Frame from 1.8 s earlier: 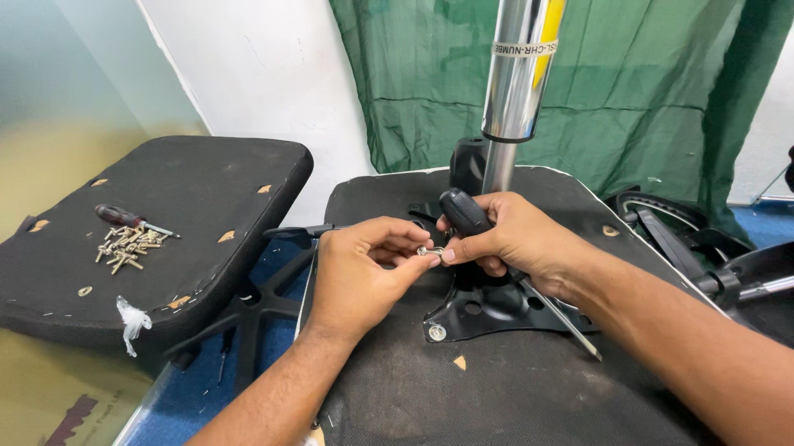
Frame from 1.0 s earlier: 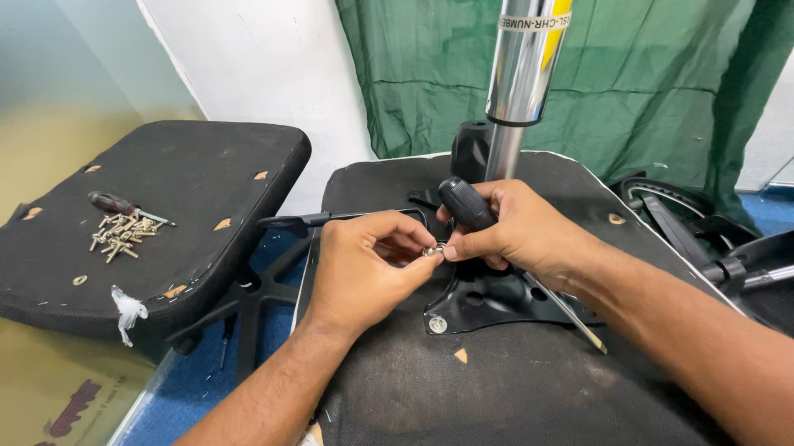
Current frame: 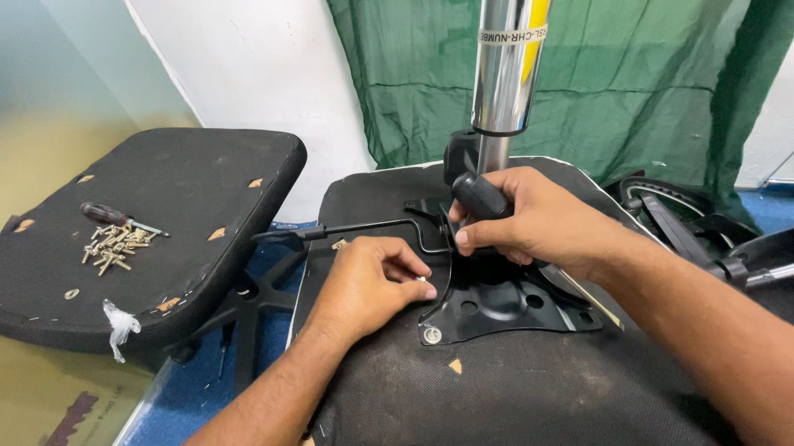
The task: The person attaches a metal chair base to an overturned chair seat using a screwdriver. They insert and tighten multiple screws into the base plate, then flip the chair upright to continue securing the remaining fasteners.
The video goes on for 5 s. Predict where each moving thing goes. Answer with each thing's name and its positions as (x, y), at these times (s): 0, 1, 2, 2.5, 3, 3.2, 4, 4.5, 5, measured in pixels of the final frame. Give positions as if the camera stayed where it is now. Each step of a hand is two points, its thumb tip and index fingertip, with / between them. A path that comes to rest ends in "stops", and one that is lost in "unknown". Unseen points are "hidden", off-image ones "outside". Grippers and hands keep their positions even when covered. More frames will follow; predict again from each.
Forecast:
black-handled screwdriver: (486, 202) (477, 223) (483, 216) (477, 228) (477, 224) (474, 226) (472, 234) (472, 234) (470, 241)
metal bolt: (447, 269) (454, 262) (450, 249) (446, 259) (442, 254) (439, 254) (436, 257) (436, 256) (440, 261)
metal washer: (422, 280) (428, 272) hidden hidden (431, 263) (432, 262) (433, 259) (434, 257) hidden
left hand: (428, 292)/(419, 275) (426, 263)/(422, 236) (433, 268)/(434, 245) (444, 272)/(437, 245) (439, 266)/(440, 247) (440, 269)/(437, 251) (439, 270)/(439, 252) (437, 265)/(441, 230) (435, 261)/(445, 237)
right hand: (467, 243)/(463, 225) (462, 251)/(464, 236) (464, 242)/(469, 227) (458, 254)/(462, 236) (456, 249)/(459, 231) (454, 251)/(456, 230) (452, 260)/(454, 235) (451, 260)/(454, 235) (449, 275)/(449, 246)

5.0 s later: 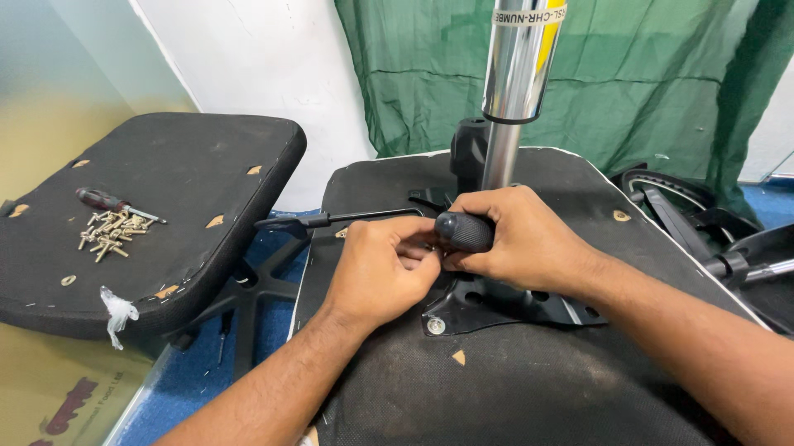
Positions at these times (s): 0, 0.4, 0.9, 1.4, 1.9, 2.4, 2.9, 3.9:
black-handled screwdriver: (470, 232) (472, 228) (477, 215) (476, 227) (487, 224) (518, 237) (650, 253) (636, 273)
metal bolt: (439, 251) (440, 243) (440, 233) (457, 252) (464, 251) (491, 273) (603, 267) (601, 287)
chair seat with white mesh edge: (496, 334) (496, 334) (496, 334) (496, 334) (500, 336) (455, 319) (483, 301) (483, 289)
black chair base plate with chrome column: (493, 286) (493, 286) (493, 286) (493, 286) (499, 278) (475, 244) (489, 237) (508, 235)
left hand: (435, 251)/(445, 228) (444, 250)/(448, 214) (425, 245)/(428, 183) (373, 146)/(383, 117) (385, 173)/(364, 169) (311, 204)/(306, 208) (285, 317)/(247, 307) (404, 159)/(397, 143)
right hand: (448, 266)/(449, 236) (449, 256)/(454, 222) (460, 238)/(460, 209) (470, 248)/(463, 223) (481, 246)/(477, 230) (512, 265)/(500, 249) (617, 264)/(637, 245) (621, 291)/(625, 260)

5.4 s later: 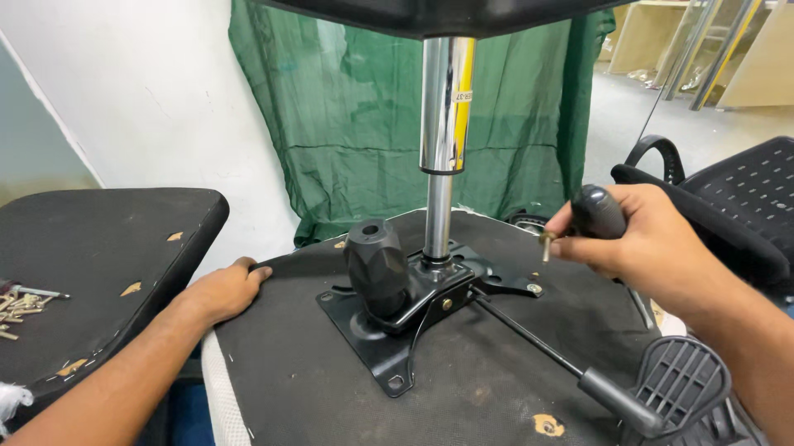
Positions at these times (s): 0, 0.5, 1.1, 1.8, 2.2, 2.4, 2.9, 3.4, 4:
black-handled screwdriver: (602, 217) (543, 230) (495, 293) (526, 288) (520, 288) stops
metal bolt: (546, 247) (504, 258) (475, 312) (503, 302) (499, 302) (500, 301) (496, 301) stops
metal washer: (547, 235) (507, 245) hidden hidden hidden hidden hidden hidden hidden
chair seat with white mesh edge: (447, 353) (419, 356) (404, 348) (421, 365) (416, 354) stops
black chair base plate with chrome column: (426, 291) (408, 288) (392, 284) (407, 296) (401, 292) (404, 289) (415, 293) (408, 292) (415, 291)
left hand: (264, 270)/(251, 266) (205, 376)/(175, 372) (251, 329)/(220, 314) (277, 366)/(235, 363) (327, 336)/(308, 280) (386, 315)/(379, 251) (419, 322)/(411, 268) stops
right hand: (556, 250)/(559, 237) (525, 256)/(521, 244) (491, 306)/(490, 284) (517, 300)/(510, 278) (509, 299)/(507, 277) (508, 302)/(507, 280) (505, 301)/(495, 280) stops

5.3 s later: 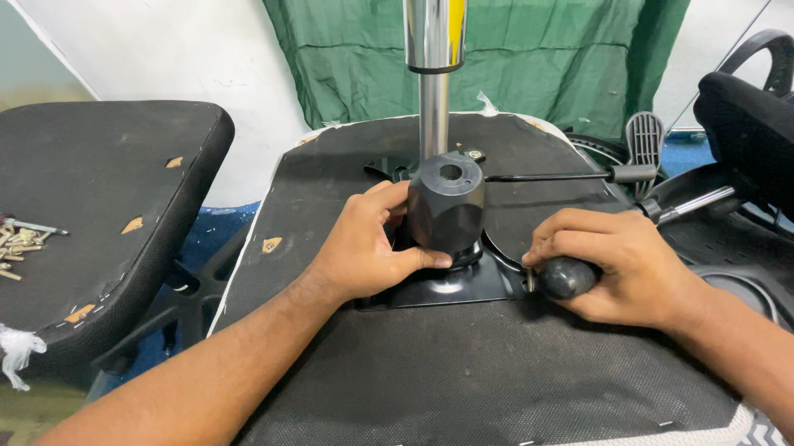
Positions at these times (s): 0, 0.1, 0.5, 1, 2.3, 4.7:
black-handled screwdriver: (572, 278) (573, 280) (573, 286) (577, 297) (570, 333) (488, 57)
metal bolt: (531, 281) (531, 282) (527, 283) (528, 284) (510, 333) (510, 333)
metal washer: (530, 280) (531, 282) (527, 283) hidden (510, 330) (510, 330)
left hand: (445, 266)/(439, 200) (446, 267)/(439, 201) (457, 270)/(446, 186) (450, 268)/(447, 191) (361, 146)/(387, 178) (434, 156)/(430, 146)
right hand: (553, 287)/(536, 260) (552, 290)/(539, 267) (551, 294)/(551, 272) (557, 306)/(547, 291) (544, 338)/(510, 313) outside

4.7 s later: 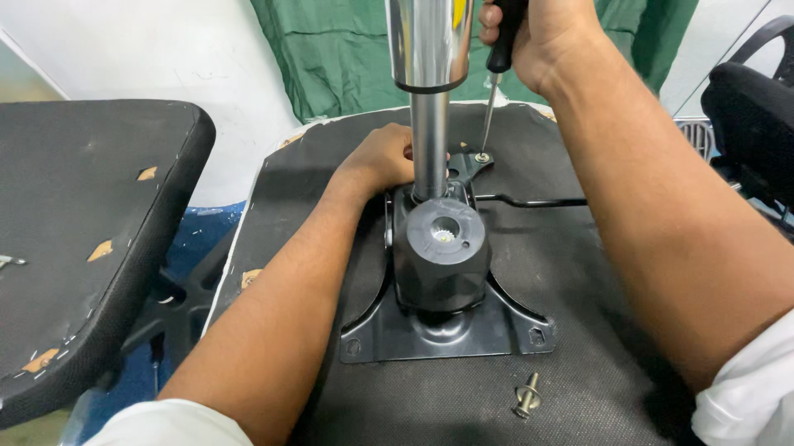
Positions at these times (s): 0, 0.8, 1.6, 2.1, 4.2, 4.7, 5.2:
right hand: outside outside outside/(490, 4) outside/(503, 6) unknown

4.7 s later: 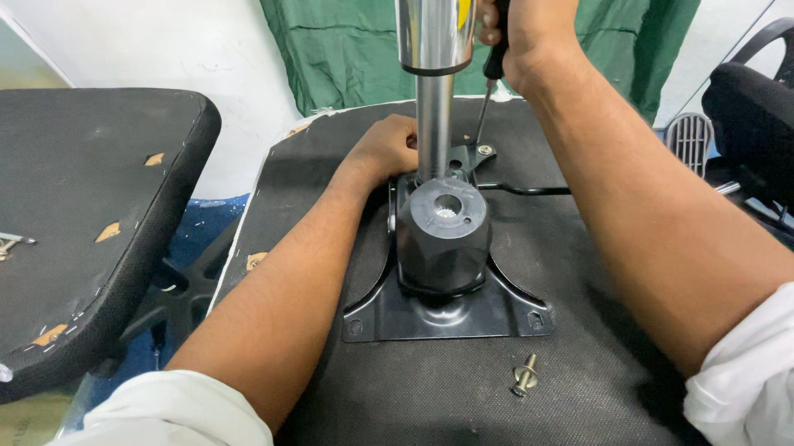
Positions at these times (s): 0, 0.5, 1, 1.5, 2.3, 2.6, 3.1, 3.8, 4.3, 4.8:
black-handled screwdriver: (495, 61) (495, 59) (496, 56) (496, 64) (502, 64) (496, 62) (492, 57) (482, 61) (533, 73) (388, 48)
left hand: (434, 159)/(428, 151) (433, 159)/(428, 149) (433, 161)/(425, 149) (434, 157)/(430, 148) (433, 158)/(430, 150) (435, 161)/(427, 149) (433, 160)/(426, 150) (430, 161)/(426, 146) (360, 181)/(363, 166) (371, 183)/(371, 124)

